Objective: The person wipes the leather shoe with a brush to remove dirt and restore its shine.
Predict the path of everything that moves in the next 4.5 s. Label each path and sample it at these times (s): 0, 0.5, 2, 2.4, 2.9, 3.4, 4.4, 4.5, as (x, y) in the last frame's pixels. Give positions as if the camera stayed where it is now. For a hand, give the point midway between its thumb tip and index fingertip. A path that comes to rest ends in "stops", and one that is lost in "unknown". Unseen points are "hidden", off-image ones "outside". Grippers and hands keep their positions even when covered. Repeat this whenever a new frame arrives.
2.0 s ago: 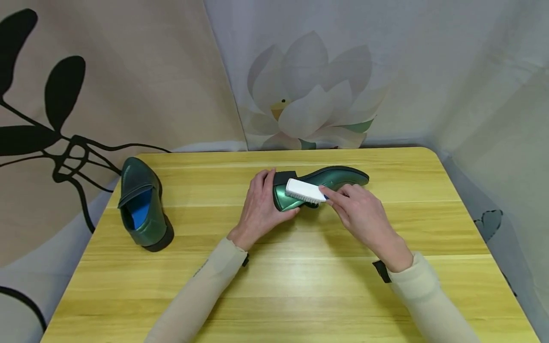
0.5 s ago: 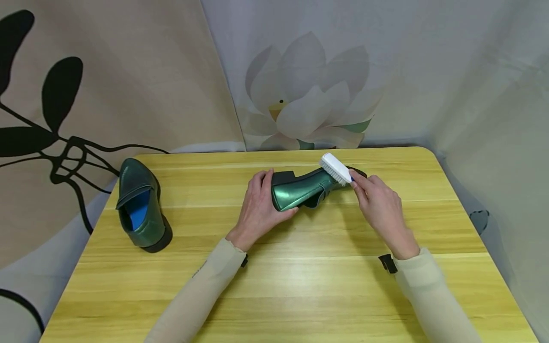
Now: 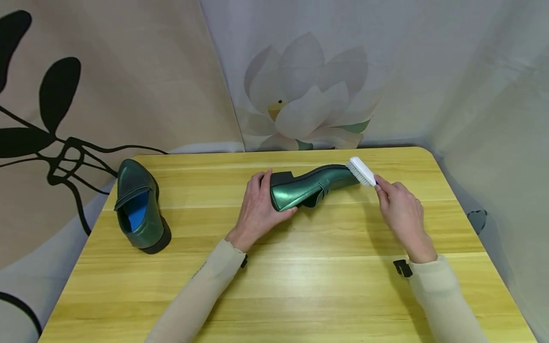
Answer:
white shoe brush with blue handle: (365, 174) (363, 173) (349, 171) (315, 184) (351, 169) (367, 169) (323, 177) (335, 173)
right hand: (369, 181) (369, 180) (356, 178) (324, 191) (357, 178) (372, 176) (328, 183) (340, 180)

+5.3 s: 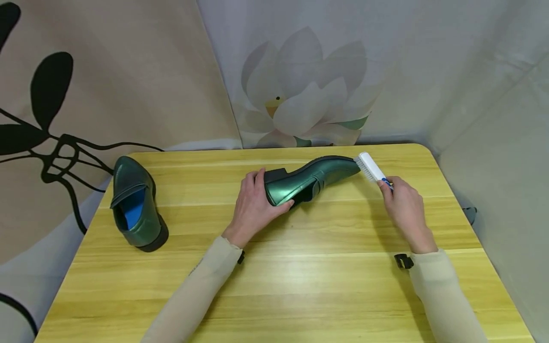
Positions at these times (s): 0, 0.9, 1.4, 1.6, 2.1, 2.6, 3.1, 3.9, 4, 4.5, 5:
green leather loafer: (309, 178) (297, 169) (290, 172) (288, 174) (288, 174) (291, 173) (291, 171) (246, 173) (239, 176) (212, 184) (214, 182)
white shoe brush with blue handle: (373, 171) (375, 166) (374, 166) (374, 166) (371, 167) (368, 167) (368, 169) (361, 169) stops
left hand: (273, 185) (263, 179) (257, 180) (258, 185) (273, 166) (288, 169) (283, 168) (236, 172) (228, 174) (204, 178) (207, 176)
right hand: (377, 180) (379, 177) (377, 177) (378, 177) (373, 177) (371, 177) (370, 178) (364, 178) stops

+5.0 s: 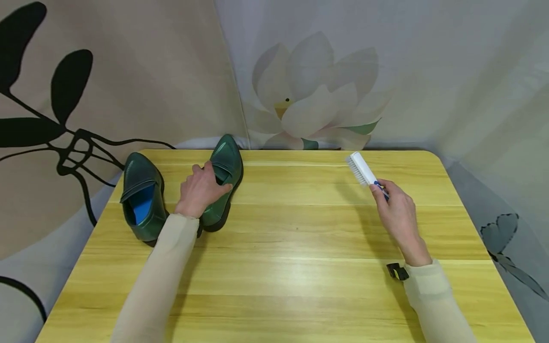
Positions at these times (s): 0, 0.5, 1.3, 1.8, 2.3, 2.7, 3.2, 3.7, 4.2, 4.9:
green leather loafer: (145, 198) (145, 198) (145, 198) (146, 198) (142, 184) (143, 155) (230, 154) (305, 186) (324, 204) (323, 202)
white shoe brush with blue handle: (365, 173) (363, 174) (363, 174) (362, 175) (361, 175) (360, 174) (365, 174) (364, 179) (358, 184) (363, 184)
left hand: (214, 175) (213, 179) (155, 170) (140, 185) (132, 177) (131, 152) (221, 150) (298, 179) (321, 197) (321, 191)
right hand: (368, 183) (366, 184) (365, 184) (365, 185) (365, 185) (363, 184) (368, 185) (369, 190) stops

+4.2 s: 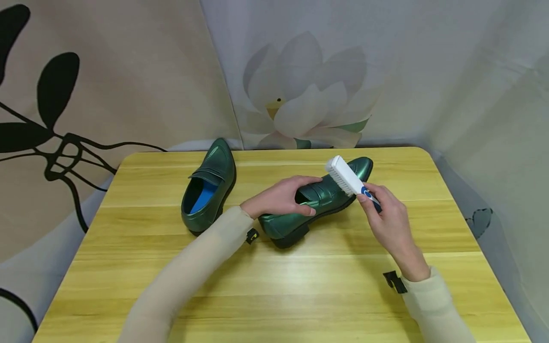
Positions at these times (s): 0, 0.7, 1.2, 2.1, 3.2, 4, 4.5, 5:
green leather loafer: (317, 201) (316, 200) (314, 197) (307, 188) (319, 190) stops
white shoe brush with blue handle: (350, 181) (355, 181) (353, 184) (351, 178) (336, 189) (301, 208) (301, 198) (304, 197)
left hand: (314, 195) (314, 189) (296, 189) (277, 185) (280, 181) stops
right hand: (356, 190) (360, 191) (356, 193) (355, 188) (340, 199) (308, 209) (308, 203) (311, 204)

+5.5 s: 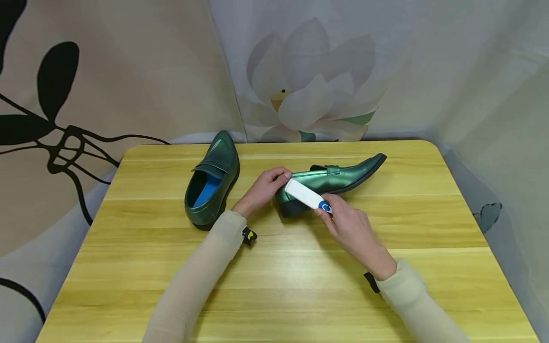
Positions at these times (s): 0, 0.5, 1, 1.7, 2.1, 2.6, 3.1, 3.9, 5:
white shoe brush with blue handle: (309, 197) (332, 190) (329, 205) (323, 206) (352, 194) (316, 196) (341, 178) (336, 178) (317, 205)
right hand: (316, 205) (335, 198) (333, 211) (329, 212) (354, 201) (321, 206) (340, 189) (336, 190) (324, 210)

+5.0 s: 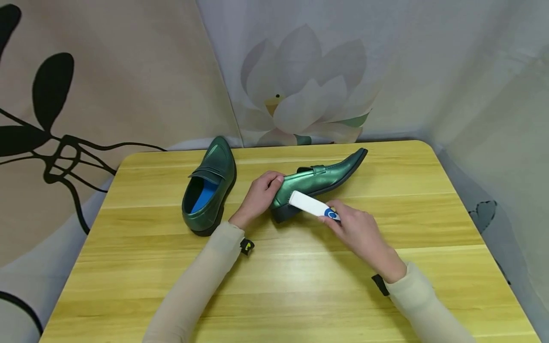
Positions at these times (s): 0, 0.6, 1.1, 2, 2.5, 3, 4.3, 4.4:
white shoe brush with blue handle: (314, 207) (321, 205) (328, 201) (369, 168) (375, 157) (350, 185) (318, 204) (311, 209)
right hand: (321, 212) (326, 213) (332, 209) (373, 178) (377, 166) (356, 193) (323, 215) (317, 218)

